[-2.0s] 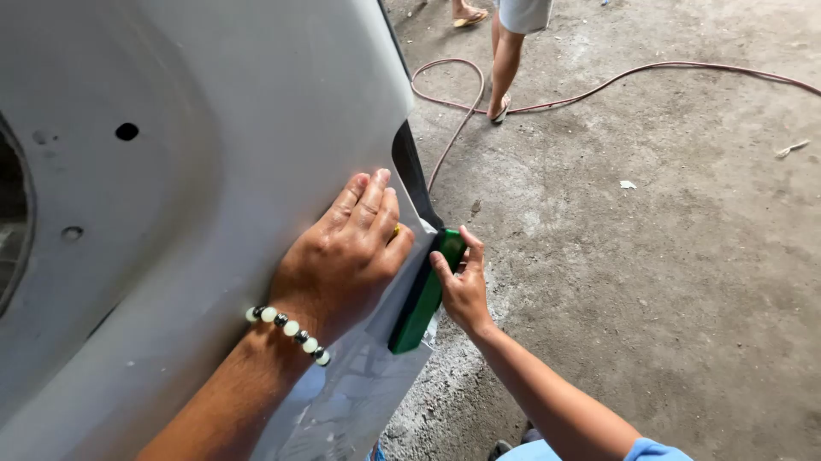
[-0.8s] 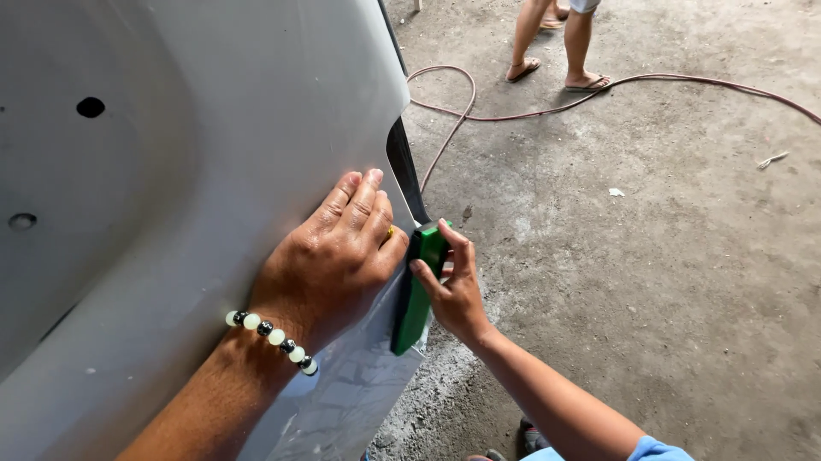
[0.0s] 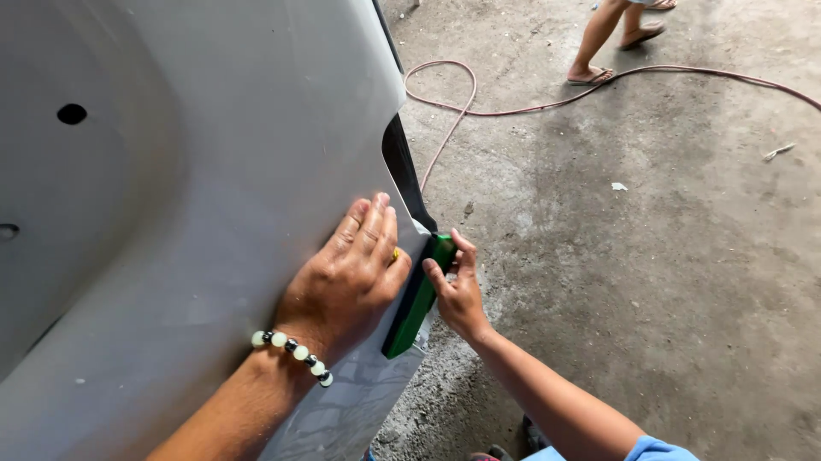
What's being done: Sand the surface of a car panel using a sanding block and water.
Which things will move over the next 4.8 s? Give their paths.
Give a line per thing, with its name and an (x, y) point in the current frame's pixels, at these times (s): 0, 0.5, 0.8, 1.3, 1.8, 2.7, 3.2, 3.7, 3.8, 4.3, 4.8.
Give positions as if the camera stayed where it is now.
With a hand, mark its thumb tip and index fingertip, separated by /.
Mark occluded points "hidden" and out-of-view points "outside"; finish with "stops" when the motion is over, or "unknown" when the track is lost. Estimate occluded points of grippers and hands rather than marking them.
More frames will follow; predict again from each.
green and black sanding block: (417, 296) (415, 309) (417, 304) (420, 308) (423, 318) (422, 312) (426, 318) (414, 326) (423, 317) (391, 360) (396, 347)
yellow and gray cloth: (396, 254) (400, 286) (402, 285) (403, 288) (402, 293) (404, 290) stops
left hand: (393, 267)/(383, 246) (397, 299)/(388, 279) (397, 298)/(388, 272) (397, 302)/(388, 279) (396, 302)/(386, 283) (399, 300)/(386, 281) (398, 298)/(386, 276) (395, 295)/(385, 274) (398, 296)/(387, 273) (396, 298)/(383, 281) (399, 303)/(395, 285)
right hand: (428, 263)/(451, 231) (432, 269)/(451, 247) (434, 265)/(451, 248) (438, 270)/(452, 257) (438, 270)/(452, 254) (439, 274)/(450, 263) (442, 284)/(458, 269) (428, 288)/(445, 271) (433, 280)/(447, 268) (415, 306)/(433, 286) (415, 300)/(429, 282)

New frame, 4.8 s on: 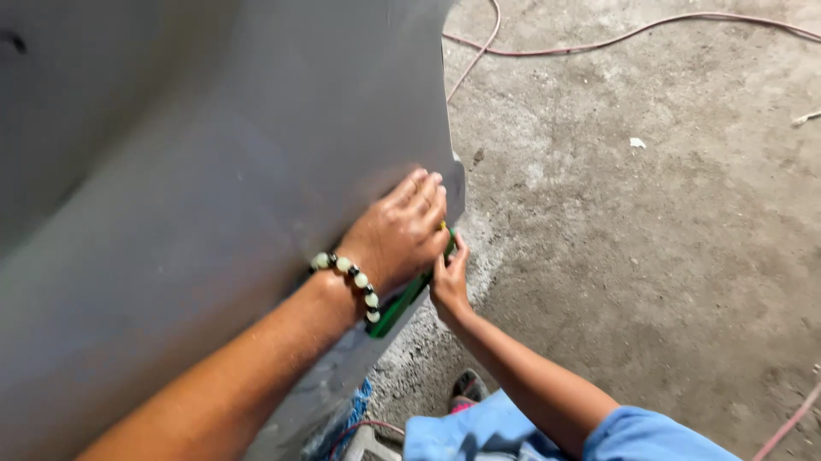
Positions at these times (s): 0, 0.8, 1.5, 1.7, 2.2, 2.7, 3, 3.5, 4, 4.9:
green and black sanding block: (410, 292) (410, 290) (414, 279) (417, 271) (420, 263) (428, 257) (423, 267) (420, 275) (401, 289) (501, 352)
yellow and gray cloth: (443, 227) (431, 244) (433, 238) (434, 241) (427, 244) (427, 245) (424, 244) (427, 251) (442, 233) (478, 360)
left hand: (434, 244)/(430, 226) (414, 260)/(411, 242) (420, 248)/(421, 228) (418, 253)/(416, 233) (412, 259)/(408, 239) (412, 264)/(407, 245) (407, 260)/(405, 240) (413, 262)/(414, 246) (433, 253)/(434, 233) (480, 352)/(473, 343)
right hand: (435, 247)/(450, 231) (437, 258)/(460, 236) (442, 229)/(462, 207) (445, 217)/(464, 195) (444, 211)/(472, 188) (452, 211)/(475, 193) (443, 222)/(464, 203) (442, 231)/(465, 211) (431, 242)/(453, 216) (495, 304)/(482, 320)

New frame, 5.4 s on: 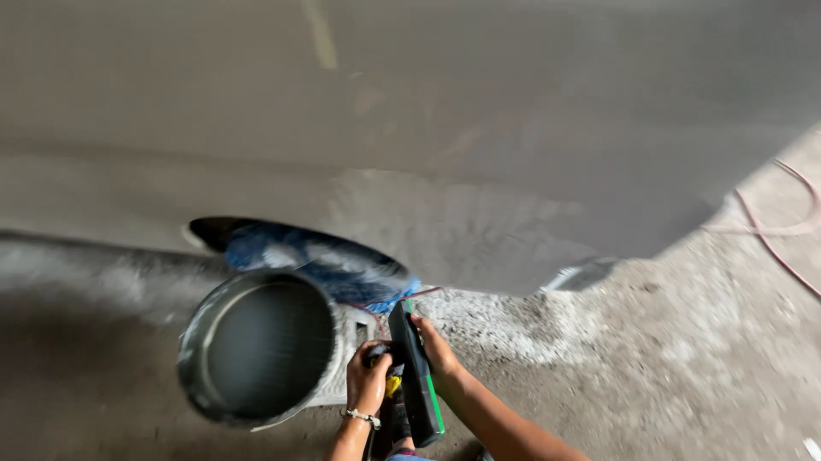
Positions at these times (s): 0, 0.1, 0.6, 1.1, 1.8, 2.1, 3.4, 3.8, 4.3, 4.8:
green and black sanding block: (417, 374) (382, 366) (326, 352) (326, 361) (359, 342) (420, 317) (518, 348) (527, 371) (554, 412) (503, 355)
yellow and gray cloth: (387, 368) (358, 366) (304, 354) (310, 333) (319, 295) (437, 183) (554, 239) (624, 271) (603, 291) (492, 289)
left hand: (389, 355)/(388, 347) (356, 350)/(358, 343) (294, 341)/(294, 340) (298, 339)/(291, 340) (330, 287)/(324, 288) (431, 216)/(457, 174) (544, 244)/(585, 237) (618, 276)/(652, 266) (594, 299)/(611, 292) (480, 284)/(495, 288)
right hand: (413, 316)/(391, 333) (377, 311)/(358, 329) (311, 321)/(309, 331) (314, 317)/(331, 317) (348, 313)/(343, 322) (433, 270)/(412, 274) (550, 320)/(520, 315) (559, 346)/(530, 340) (591, 390)/(558, 378) (530, 327)/(505, 325)

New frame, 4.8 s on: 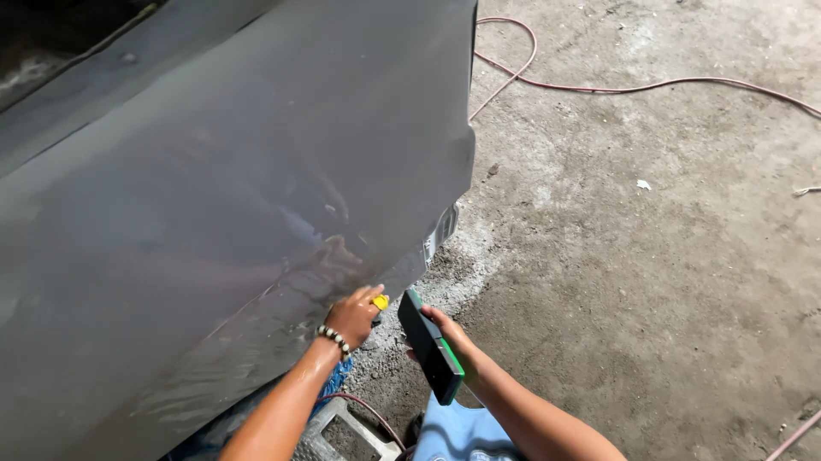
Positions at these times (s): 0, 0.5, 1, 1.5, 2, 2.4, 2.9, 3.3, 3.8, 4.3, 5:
green and black sanding block: (431, 346) (367, 383) (331, 454) outside outside outside (324, 411) (400, 388) (401, 363) (325, 253) (301, 266)
yellow and gray cloth: (377, 305) (275, 458) outside outside outside outside (166, 218) (457, 64) (318, 255) outside (4, 362)
left hand: (366, 312)/(380, 301) (273, 431)/(272, 431) outside outside outside outside (192, 246)/(163, 202) (435, 103)/(466, 50) (297, 276)/(319, 239) (45, 400)/outside (58, 374)/outside
right hand: (427, 306)/(411, 321) (348, 345)/(343, 363) (294, 428)/(302, 435) outside outside outside/(207, 454) (299, 373)/(292, 357) (396, 346)/(383, 328) (399, 324)/(392, 304) (293, 247)/(340, 195) (292, 268)/(299, 245)

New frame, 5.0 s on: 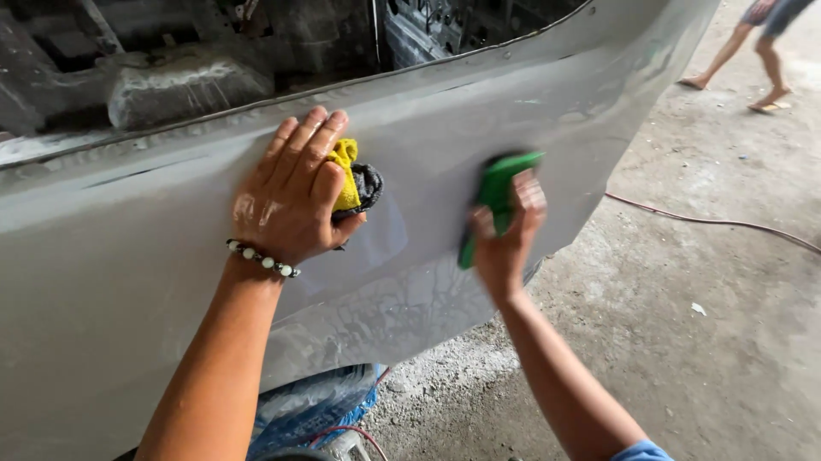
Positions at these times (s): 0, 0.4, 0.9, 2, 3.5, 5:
green and black sanding block: (499, 205) (430, 225) (499, 160) (452, 188) (452, 176) (565, 199)
yellow and gray cloth: (351, 181) (354, 184) (360, 186) (363, 175) (357, 183) (610, 91)
left hand: (360, 209)/(332, 172) (363, 210)/(336, 174) (368, 212)/(341, 174) (373, 203)/(344, 163) (381, 205)/(340, 169) (613, 95)/(634, 77)
right hand: (479, 211)/(517, 182) (430, 243)/(445, 209) (452, 181)/(482, 138) (432, 224)/(452, 195) (442, 205)/(478, 161) (549, 199)/(600, 165)

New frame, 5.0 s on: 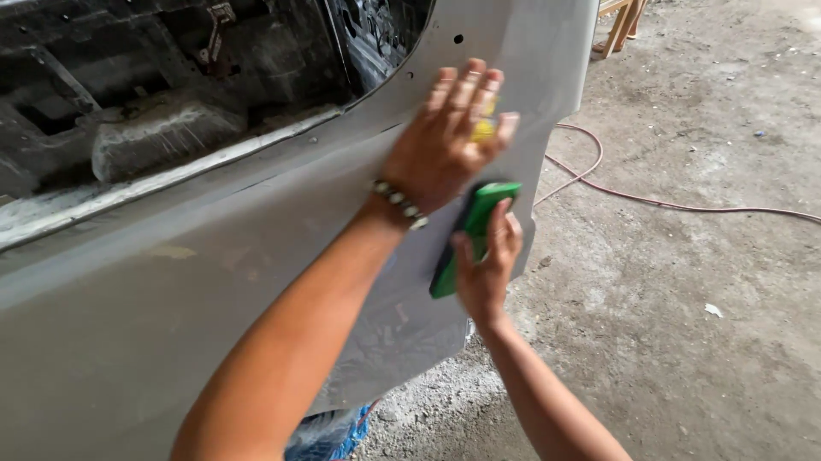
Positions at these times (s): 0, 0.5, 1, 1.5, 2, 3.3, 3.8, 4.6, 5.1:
green and black sanding block: (472, 238) (447, 215) (493, 192) (493, 196) (502, 314) outside outside outside outside
yellow and gray cloth: (484, 125) (358, 163) (356, 188) (351, 192) (481, 75) outside outside outside outside
left hand: (488, 129)/(507, 108) (382, 210)/(374, 157) (359, 209)/(399, 199) (359, 242)/(376, 189) (479, 124)/(498, 87) outside outside outside outside
right hand: (459, 238)/(504, 200) (423, 244)/(445, 201) (468, 196)/(510, 158) (471, 196)/(511, 158) (488, 303)/(513, 270) outside outside outside outside

